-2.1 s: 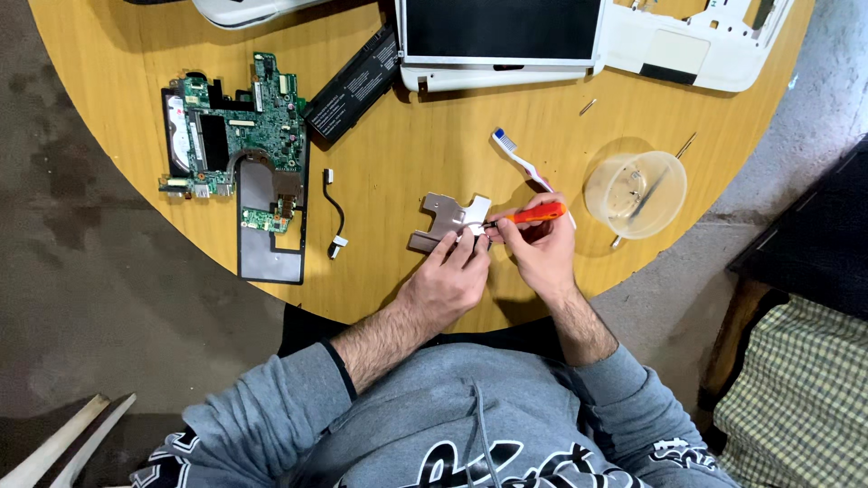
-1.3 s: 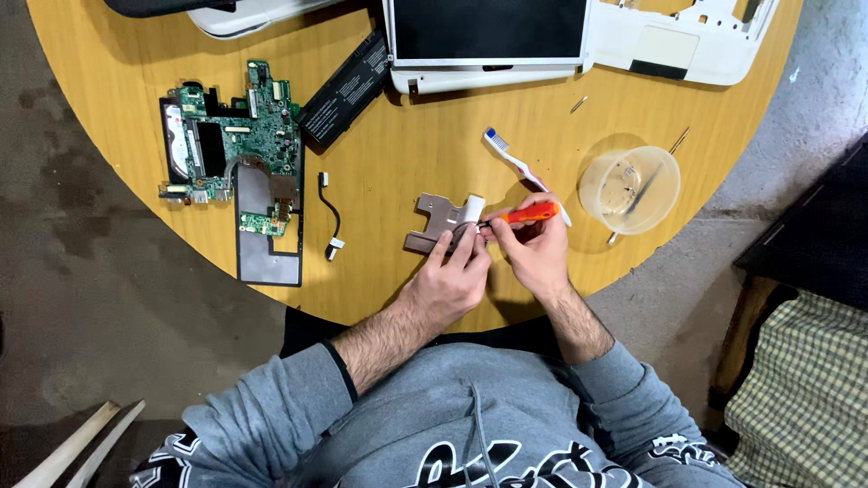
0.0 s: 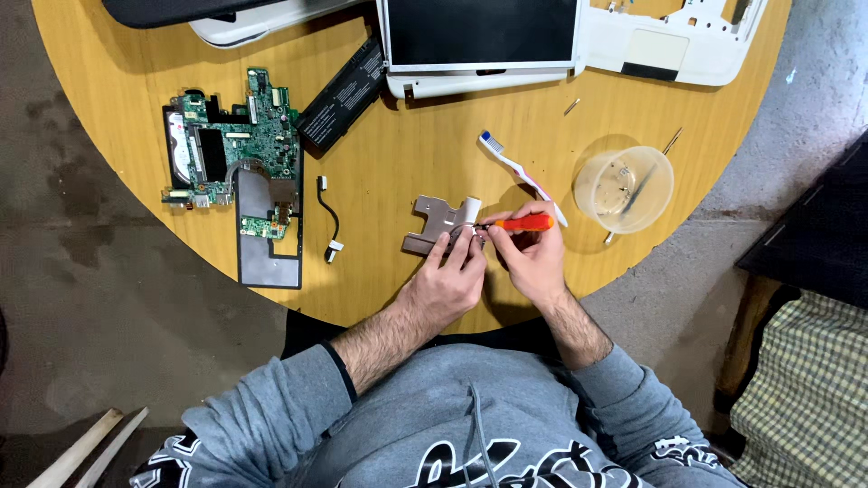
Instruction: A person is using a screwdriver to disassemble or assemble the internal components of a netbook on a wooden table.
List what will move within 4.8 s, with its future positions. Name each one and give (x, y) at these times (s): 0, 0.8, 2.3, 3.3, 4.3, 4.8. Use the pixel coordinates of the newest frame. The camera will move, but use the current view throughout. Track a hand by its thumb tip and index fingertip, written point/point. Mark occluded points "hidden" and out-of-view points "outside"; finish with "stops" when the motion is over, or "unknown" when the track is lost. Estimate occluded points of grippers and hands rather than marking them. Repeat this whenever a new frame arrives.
orange-handled screwdriver: (515, 224) (513, 227) (500, 237) (487, 233) stops
right hand: (491, 227)/(515, 215) (488, 230)/(511, 220) (484, 237)/(509, 223) (496, 228)/(510, 240) stops

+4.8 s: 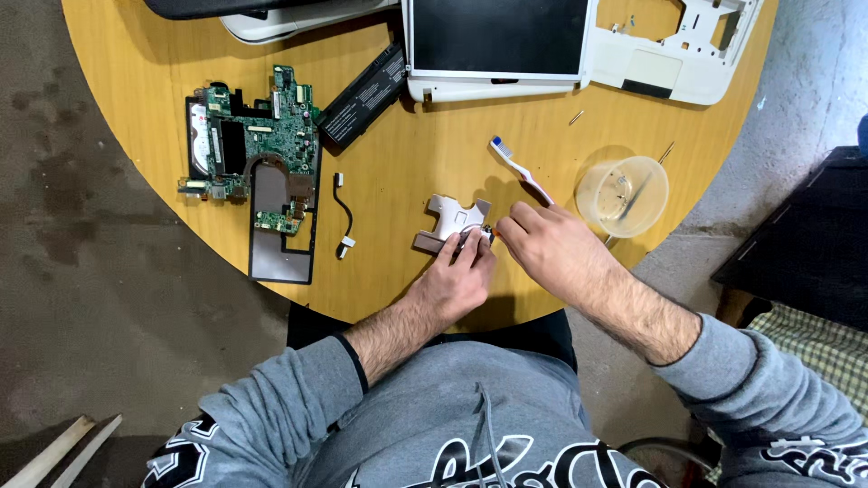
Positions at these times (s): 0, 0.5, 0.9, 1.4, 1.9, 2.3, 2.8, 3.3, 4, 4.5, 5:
orange-handled screwdriver: (495, 232) (491, 229) (490, 228) (490, 227) (489, 229) (500, 229) (517, 242) stops
right hand: (508, 230)/(519, 241) (507, 230)/(516, 238) (509, 230)/(514, 238) (513, 227)/(516, 235) (509, 231)/(512, 237) (509, 230)/(516, 230) (513, 244)/(512, 231) stops

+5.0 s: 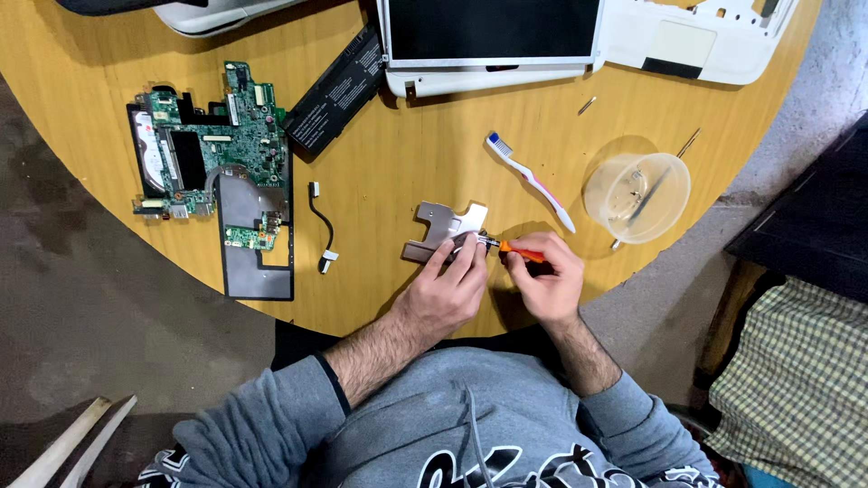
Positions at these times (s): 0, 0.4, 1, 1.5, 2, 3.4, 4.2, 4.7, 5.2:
orange-handled screwdriver: (515, 249) (515, 250) (517, 250) (517, 251) (516, 250) (516, 251) (529, 218) (529, 234) (532, 237)
right hand: (510, 249)/(510, 245) (512, 250)/(510, 245) (514, 250)/(511, 241) (521, 249)/(512, 247) (510, 253)/(510, 240) (512, 252)/(511, 241) (513, 223)/(529, 204) (497, 236)/(524, 228) (504, 239)/(532, 230)

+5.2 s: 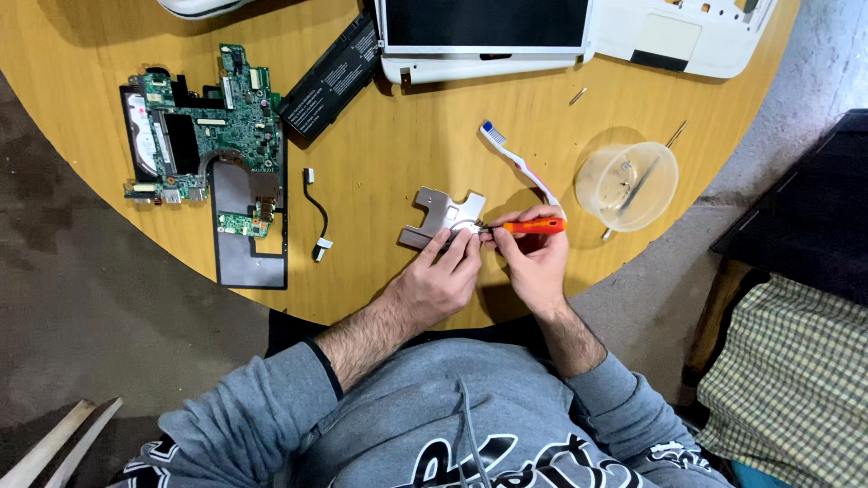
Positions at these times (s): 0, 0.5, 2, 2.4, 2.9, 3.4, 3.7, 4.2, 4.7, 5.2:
orange-handled screwdriver: (523, 226) (522, 225) (520, 206) stops
right hand: (495, 228)/(523, 220) (498, 227)/(524, 217) (493, 207)/(525, 195) (496, 210)/(527, 198) (492, 211)/(528, 197) (492, 210)/(528, 195) (488, 210)/(527, 192) (489, 220)/(524, 196) stops

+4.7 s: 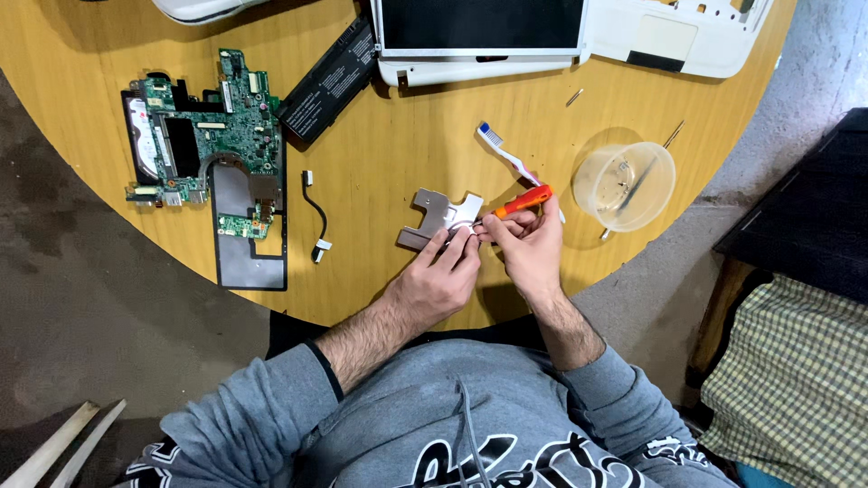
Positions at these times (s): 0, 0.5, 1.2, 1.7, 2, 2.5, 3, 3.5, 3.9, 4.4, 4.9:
orange-handled screwdriver: (515, 205) (516, 205) (515, 206) (514, 207) (510, 205) (512, 203) (523, 213) (521, 218) (518, 218) (519, 219) (516, 229)
right hand: (486, 219)/(522, 192) (484, 220)/(522, 194) (487, 222)/(524, 201) (483, 219)/(522, 197) (483, 221)/(520, 198) (481, 216)/(521, 192) (507, 216)/(528, 201) (503, 218)/(520, 210) (497, 219)/(516, 210) (501, 219)/(520, 210) (489, 228)/(515, 221)

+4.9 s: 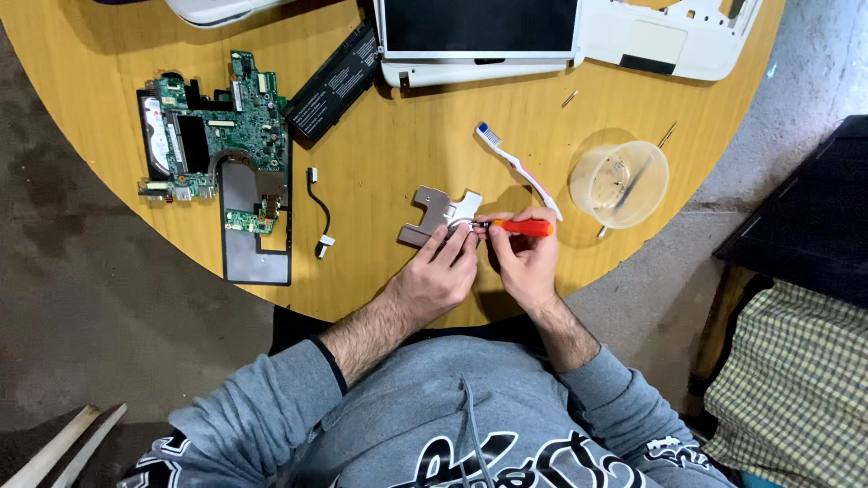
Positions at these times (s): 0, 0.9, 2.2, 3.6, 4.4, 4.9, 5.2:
right hand: (488, 225)/(514, 218) (492, 224)/(515, 218) (511, 221)/(539, 213) (510, 215)/(534, 214) (507, 218)/(533, 219) (505, 220)/(535, 222) (501, 224)/(533, 224)

